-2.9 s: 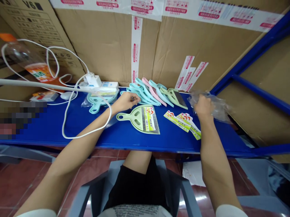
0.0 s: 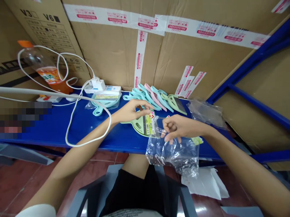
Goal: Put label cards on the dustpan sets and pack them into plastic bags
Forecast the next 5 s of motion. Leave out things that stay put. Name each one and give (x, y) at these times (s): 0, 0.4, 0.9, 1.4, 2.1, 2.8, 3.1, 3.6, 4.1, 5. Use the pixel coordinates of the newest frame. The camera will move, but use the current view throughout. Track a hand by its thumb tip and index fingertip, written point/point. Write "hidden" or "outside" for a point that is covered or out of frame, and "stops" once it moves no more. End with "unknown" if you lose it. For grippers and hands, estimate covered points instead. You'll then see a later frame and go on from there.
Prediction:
green dustpan and brush set: (141, 125) (141, 125) (141, 125) (141, 125) (141, 125) (167, 113) (178, 129) (161, 117) (150, 112) (153, 109)
yellow-green label card: (151, 123) (151, 123) (151, 123) (151, 123) (149, 125) (178, 113) (184, 125) (168, 114) (157, 112) (161, 110)
clear plastic bag: (173, 152) (156, 146) (109, 150) (109, 143) (107, 155) (132, 144) (135, 149) (141, 133) (132, 126) (136, 112)
left hand: (151, 112)/(153, 111) (147, 133)/(150, 128) (104, 132)/(108, 138) (112, 130)/(112, 130) (112, 138)/(111, 139) (134, 128)/(133, 129) (147, 129)/(144, 128) (151, 117)/(150, 115) (154, 114)/(155, 105) (135, 90)/(138, 93)
right hand: (162, 142)/(170, 133) (153, 125)/(158, 124) (158, 116)/(160, 117) (145, 120)/(154, 118) (144, 123)/(153, 117) (173, 109)/(173, 102) (172, 123)/(170, 117) (158, 116)/(158, 110) (153, 110)/(156, 106) (158, 105)/(163, 101)

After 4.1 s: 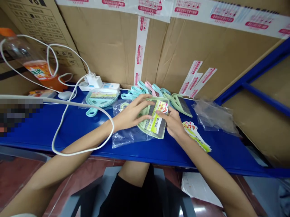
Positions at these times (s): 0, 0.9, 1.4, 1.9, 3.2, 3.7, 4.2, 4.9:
green dustpan and brush set: (149, 117) (152, 113) (155, 113) (162, 109) (161, 107) (158, 109) (155, 111) (155, 112)
yellow-green label card: (158, 117) (163, 114) (164, 114) (170, 109) (172, 103) (167, 110) (163, 112) (162, 112)
clear plastic bag: (129, 128) (135, 113) (135, 110) (142, 103) (143, 100) (141, 102) (142, 102) (146, 112)
left hand: (154, 117)/(156, 106) (133, 88)/(137, 91) (138, 99)/(141, 93) (142, 103)/(142, 99) (143, 107)/(144, 95) (142, 107)/(141, 90) (139, 94)/(140, 92) (139, 95)/(138, 102)
right hand: (153, 111)/(158, 106) (160, 106)/(165, 101) (161, 107)/(165, 102) (168, 103)/(183, 91) (160, 111)/(164, 95) (164, 109)/(165, 98) (159, 110)/(162, 101) (158, 112)/(171, 98)

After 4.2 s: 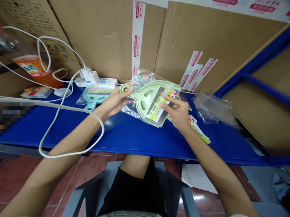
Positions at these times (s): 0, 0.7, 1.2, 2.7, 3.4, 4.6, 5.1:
green dustpan and brush set: (152, 101) (152, 104) (152, 98) (143, 109) (142, 121) (135, 120) (134, 121)
yellow-green label card: (162, 104) (160, 105) (159, 100) (148, 115) (144, 129) (137, 128) (136, 129)
clear plastic bag: (140, 96) (145, 106) (147, 100) (145, 118) (146, 130) (136, 127) (135, 125)
left hand: (136, 87)/(138, 86) (137, 89)/(137, 97) (134, 87)/(134, 94) (130, 84)/(132, 91) (133, 114)/(135, 106) (125, 155)/(130, 150) (119, 146)/(124, 140)
right hand: (158, 104)/(161, 94) (157, 106)/(171, 92) (172, 94)/(175, 90) (166, 95)/(165, 95) (150, 120)/(149, 108) (160, 137)/(152, 138) (158, 132)/(154, 134)

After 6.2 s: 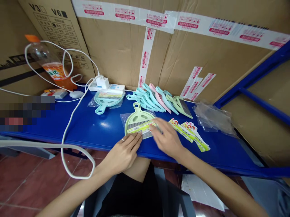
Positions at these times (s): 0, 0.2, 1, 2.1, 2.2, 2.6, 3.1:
green dustpan and brush set: (140, 122) (140, 121) (139, 124) (103, 96) (103, 98) (109, 97) (107, 97)
yellow-green label card: (141, 128) (141, 127) (143, 130) (108, 94) (104, 95) (110, 94) (108, 94)
clear plastic bag: (139, 125) (139, 124) (140, 127) (107, 98) (104, 98) (109, 97) (108, 97)
left hand: (136, 147)/(142, 137) (137, 147)/(141, 137) (132, 117)/(136, 116) (91, 106)/(91, 100) (92, 106)/(90, 102) (106, 103)/(101, 104) (106, 107)/(102, 100)
right hand: (153, 132)/(148, 126) (144, 150)/(141, 133) (156, 124)/(153, 123) (178, 107)/(175, 109) (175, 108)/(172, 110) (172, 110)/(170, 113) (169, 112)/(167, 114)

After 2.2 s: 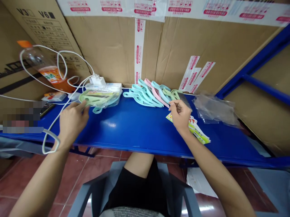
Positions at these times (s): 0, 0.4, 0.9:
green dustpan and brush set: (98, 97) (104, 96) (104, 97)
left hand: (88, 106)/(87, 102) (102, 102)/(98, 104) (103, 106)/(99, 99)
right hand: (171, 102)/(169, 104) (168, 104)/(167, 107) (165, 106)/(164, 109)

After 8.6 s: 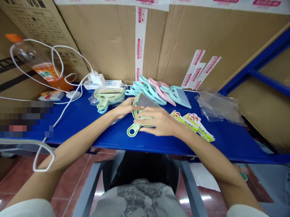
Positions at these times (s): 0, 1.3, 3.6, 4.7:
green dustpan and brush set: (146, 112) (148, 124) (151, 128) (150, 126)
yellow-green label card: (184, 121) (175, 116) (160, 123) (156, 122)
left hand: (146, 110)/(145, 104) (149, 118)/(152, 109) (147, 132)/(158, 123) (149, 134)/(155, 128)
right hand: (143, 122)/(137, 120) (168, 107)/(174, 109) (176, 94)/(175, 95) (202, 91)/(208, 86)

